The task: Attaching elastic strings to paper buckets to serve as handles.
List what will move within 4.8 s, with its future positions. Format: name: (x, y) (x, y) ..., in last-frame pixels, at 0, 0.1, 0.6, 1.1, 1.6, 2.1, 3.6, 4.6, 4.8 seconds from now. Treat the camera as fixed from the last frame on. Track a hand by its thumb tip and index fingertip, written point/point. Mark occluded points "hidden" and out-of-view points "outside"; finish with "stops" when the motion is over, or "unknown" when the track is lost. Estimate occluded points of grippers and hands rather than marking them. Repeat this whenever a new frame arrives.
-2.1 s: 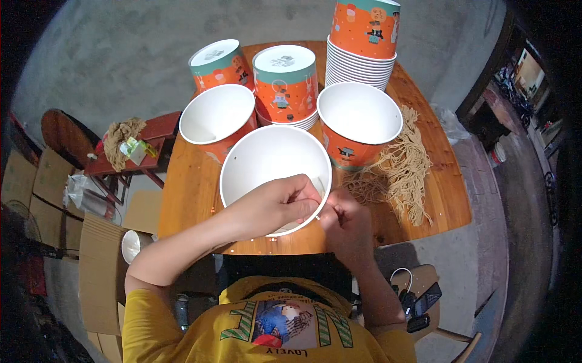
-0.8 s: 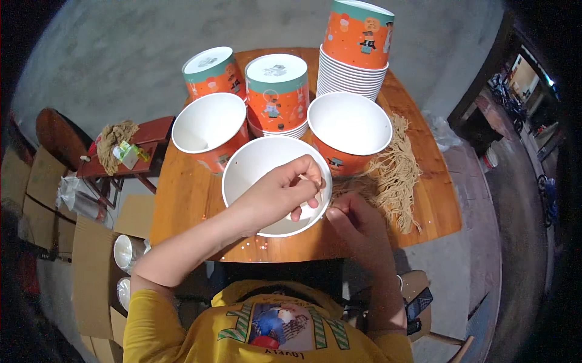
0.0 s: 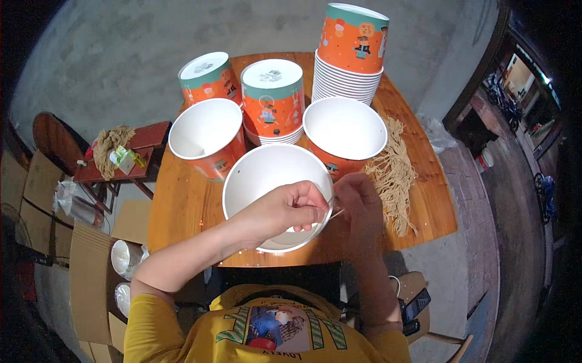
orange paper bucket with white interior: (277, 192) (278, 194) (261, 194) (261, 193) (264, 189) (265, 190) (267, 187) stops
tan elastic string: (335, 211) (339, 212) (313, 213) (308, 199) (320, 209) (303, 220) (315, 198) (318, 201) (322, 200)
left hand: (322, 216)/(323, 211) (324, 219)/(322, 214) (310, 210)/(306, 213) (311, 210)/(310, 214) (316, 204)/(315, 211) (307, 208)/(310, 201) (306, 197)/(308, 182) (311, 204)/(308, 196) (312, 209)/(316, 189)
right hand: (337, 188)/(336, 186) (345, 186)/(343, 185) (317, 201)/(317, 195) (311, 190)/(310, 187) (318, 219)/(328, 209) (308, 228)/(309, 214) (317, 203)/(321, 201) (318, 208)/(323, 203) (322, 203)/(327, 201)

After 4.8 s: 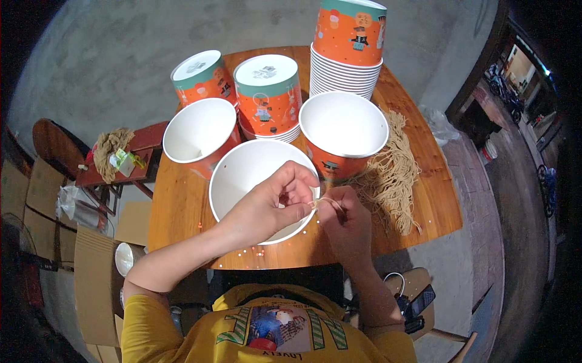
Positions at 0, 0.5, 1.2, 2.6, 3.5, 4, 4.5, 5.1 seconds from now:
tan elastic string: (320, 201) (320, 207) (319, 208) (312, 212) stops
left hand: (309, 211)/(313, 190) (312, 206)/(313, 185) (310, 208)/(314, 186) (302, 220)/(298, 214) (300, 207)/(301, 206) (298, 202)/(298, 204) (300, 205)/(301, 205) (296, 212)/(290, 195)
right hand: (321, 204)/(326, 202) (320, 208)/(325, 198) (326, 206)/(331, 197) (318, 214)/(323, 209) (320, 219)/(329, 211) (323, 217)/(330, 211) (318, 217)/(321, 205) (329, 228)/(334, 218)

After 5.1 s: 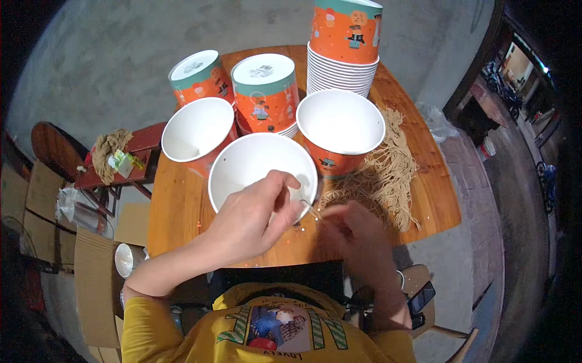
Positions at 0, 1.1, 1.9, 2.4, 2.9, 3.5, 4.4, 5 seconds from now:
orange paper bucket with white interior: (263, 181) (260, 198) (254, 190) (253, 193) (251, 207) (233, 208) (240, 207) (242, 206)
tan elastic string: (313, 211) (256, 213) (261, 199) (264, 196) (262, 182) (256, 190) (293, 178) (292, 208)
left hand: (293, 209)/(287, 193) (253, 219)/(247, 213) (248, 238)/(244, 221) (238, 246)/(240, 233) (205, 223)/(211, 215) (270, 212)/(270, 183) (241, 248)/(252, 235) (274, 243)/(298, 216)
right hand: (327, 225)/(332, 215) (260, 199)/(267, 194) (275, 173)/(287, 171) (274, 177)/(281, 175) (294, 157)/(290, 163) (300, 172)/(288, 175) (321, 177)/(317, 169) (299, 225)/(300, 218)

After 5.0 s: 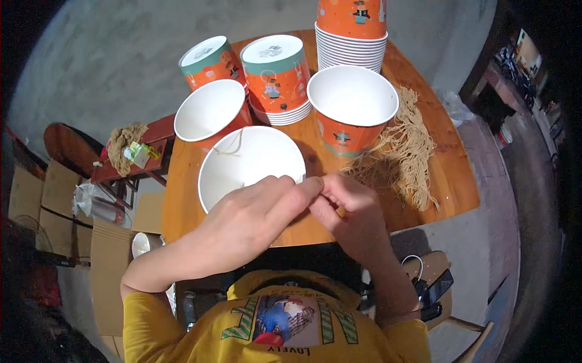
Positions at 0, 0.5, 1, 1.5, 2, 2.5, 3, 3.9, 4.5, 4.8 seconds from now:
tan elastic string: (305, 179) (309, 194) (301, 203) (304, 195) (301, 193) (316, 179) (247, 139) (314, 157) (260, 131) (259, 127)
left hand: (286, 216)/(310, 186) (273, 206)/(285, 186) (275, 207)/(281, 195) (277, 208)/(283, 196) (282, 210)/(278, 206) (295, 197)/(300, 189) (312, 199)/(313, 195) (316, 190)/(317, 190) (314, 184)/(315, 182) (306, 182)/(310, 176)
right hand: (312, 198)/(314, 191) (312, 221)/(317, 216) (303, 218)/(309, 217) (299, 217)/(304, 216) (294, 219)/(303, 214) (314, 215)/(322, 209) (302, 194)/(310, 186) (323, 196)/(334, 188) (313, 205)/(317, 194) (323, 202)/(315, 191)

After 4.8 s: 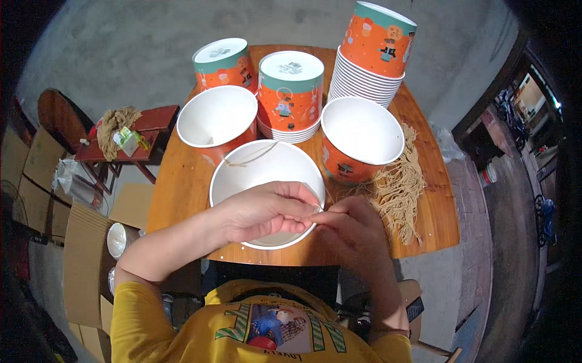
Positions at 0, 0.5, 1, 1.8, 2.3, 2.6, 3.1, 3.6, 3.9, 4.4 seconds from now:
tan elastic string: (272, 147) (272, 146) (276, 144) (278, 144) (278, 144) (280, 144) (280, 145) (280, 145) (286, 149) (301, 162)
left hand: (310, 210)/(314, 205) (308, 218)/(313, 199) (300, 203)/(315, 186) (304, 210)/(300, 206) (308, 213)/(307, 198) (309, 208)/(305, 191) (314, 215)/(313, 197) (304, 211)/(302, 206) (302, 211)/(300, 207) (306, 217)/(296, 207)
right hand: (322, 230)/(319, 220) (319, 217)/(326, 205) (319, 212)/(329, 207) (316, 217)/(326, 210) (322, 207)/(330, 206) (322, 206)/(330, 202) (323, 210)/(325, 200) (322, 211)/(330, 202) (331, 205)/(337, 203) (328, 211)/(329, 208)

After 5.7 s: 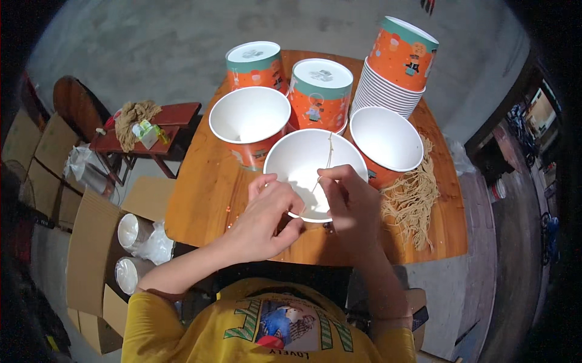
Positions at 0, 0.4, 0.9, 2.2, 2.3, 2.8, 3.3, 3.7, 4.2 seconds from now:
orange paper bucket with white interior: (315, 178) (312, 178) (273, 215) (234, 19) (241, 13) (249, 54) (248, 79) stops
tan elastic string: (327, 165) (326, 165) (301, 196) (249, 99) (260, 85) (255, 98) (250, 122) (250, 122) hidden
orange paper bucket with white interior: (251, 125) (251, 125) (251, 125) (246, 125) (246, 141) (229, 167) (227, 173) (245, 176) (280, 171)
left hand: (298, 221)/(294, 214) (296, 225)/(298, 218) (252, 198)/(257, 195) (223, 157)/(224, 146) (223, 169)/(223, 162) (203, 203)/(203, 197) (197, 211)/(199, 205) (209, 213)/(212, 207) (249, 217)/(256, 207)
right hand: (327, 183)/(328, 179) (321, 184)/(324, 182) (349, 202)/(345, 199) (310, 62)/(302, 64) (303, 48)/(302, 56) (279, 80)/(277, 85) (274, 112)/(272, 114) (300, 159)/(298, 152) (392, 218)/(393, 216)

